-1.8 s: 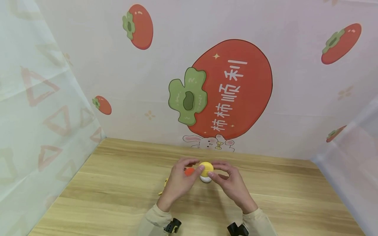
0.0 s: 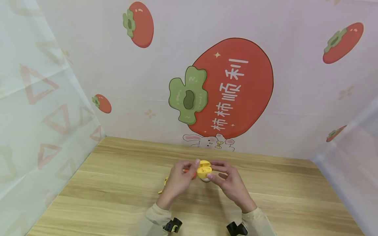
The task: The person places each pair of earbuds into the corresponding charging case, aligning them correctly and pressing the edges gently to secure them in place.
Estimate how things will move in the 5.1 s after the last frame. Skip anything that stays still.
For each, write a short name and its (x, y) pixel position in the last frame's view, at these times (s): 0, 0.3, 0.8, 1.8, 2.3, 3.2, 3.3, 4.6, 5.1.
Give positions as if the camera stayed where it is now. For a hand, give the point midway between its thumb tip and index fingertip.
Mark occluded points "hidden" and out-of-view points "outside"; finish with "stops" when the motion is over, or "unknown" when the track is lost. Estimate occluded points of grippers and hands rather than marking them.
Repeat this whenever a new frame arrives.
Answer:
yellow earbud: (166, 180) (166, 180) (166, 180) hidden hidden (178, 164) (178, 164) (183, 160) (185, 161)
left hand: (200, 165) (190, 160) (171, 167) (167, 181) (165, 182) (178, 165) (178, 165) (184, 161) (185, 163)

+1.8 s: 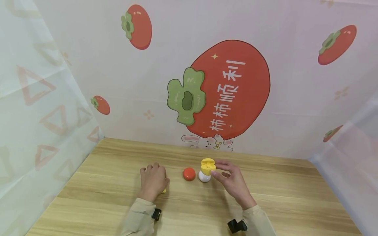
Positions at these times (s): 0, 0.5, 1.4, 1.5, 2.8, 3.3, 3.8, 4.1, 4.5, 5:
yellow earbud: hidden hidden (176, 164) (177, 164) (182, 160) (184, 161) (186, 163) (187, 164) (189, 166) (191, 167)
left hand: (166, 182) (164, 182) (176, 165) (177, 165) (183, 162) (184, 163) (186, 165) stops
right hand: (211, 169) (211, 169) (209, 172) (208, 172) (205, 173) (206, 172) (206, 172) (205, 173) stops

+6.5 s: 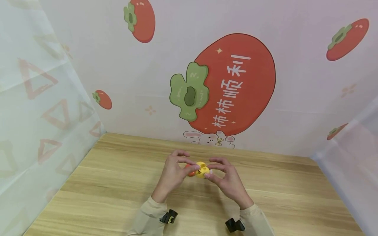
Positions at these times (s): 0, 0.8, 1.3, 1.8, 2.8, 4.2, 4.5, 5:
yellow charging case: (202, 170) (202, 170) (204, 169) (205, 165) (206, 163) (209, 160) stops
left hand: (198, 168) (201, 170) (202, 169) (197, 164) (202, 170) (173, 168) (168, 177) (163, 185)
right hand: (204, 173) (204, 172) (205, 171) (209, 166) (209, 166) stops

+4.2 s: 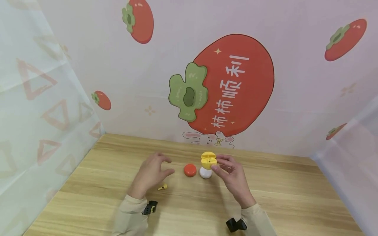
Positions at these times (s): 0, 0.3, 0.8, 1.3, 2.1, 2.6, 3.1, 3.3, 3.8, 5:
yellow earbud: (163, 187) (163, 187) hidden hidden (174, 171) (177, 167) (177, 166) (178, 166) (178, 163) (179, 159)
left hand: (172, 168) (167, 177) (163, 186) (163, 184) (176, 175) (179, 170) (181, 169) (180, 168) (179, 165) (178, 161)

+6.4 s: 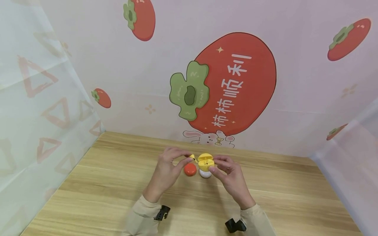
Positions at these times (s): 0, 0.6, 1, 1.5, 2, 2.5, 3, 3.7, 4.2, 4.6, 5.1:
yellow charging case: (206, 162) (205, 163) (205, 163) (204, 163) (204, 164) (204, 163) (204, 163) (204, 163) (203, 164) (202, 165) (200, 167)
yellow earbud: (193, 158) (196, 159) (197, 160) (198, 161) (199, 162) (200, 163) (201, 163) (200, 164) hidden hidden hidden
left hand: (193, 158) (195, 159) (196, 159) (198, 161) (198, 162) (199, 165) (198, 165) (197, 163) (194, 156) (193, 158) (196, 163)

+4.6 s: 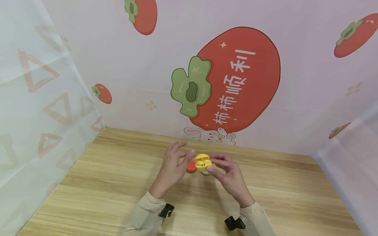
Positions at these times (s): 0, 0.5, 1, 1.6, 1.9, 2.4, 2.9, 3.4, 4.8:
yellow charging case: (203, 163) (201, 164) (202, 166) (203, 166) (205, 164) (207, 162) (207, 161) (206, 163) (222, 166)
left hand: (194, 155) (197, 160) (199, 161) (201, 162) (202, 161) (205, 164) (203, 164) (202, 166) (190, 154)
right hand: (207, 166) (204, 168) (204, 168) (205, 166) (207, 165) (209, 163) (210, 162) (210, 164) (220, 169)

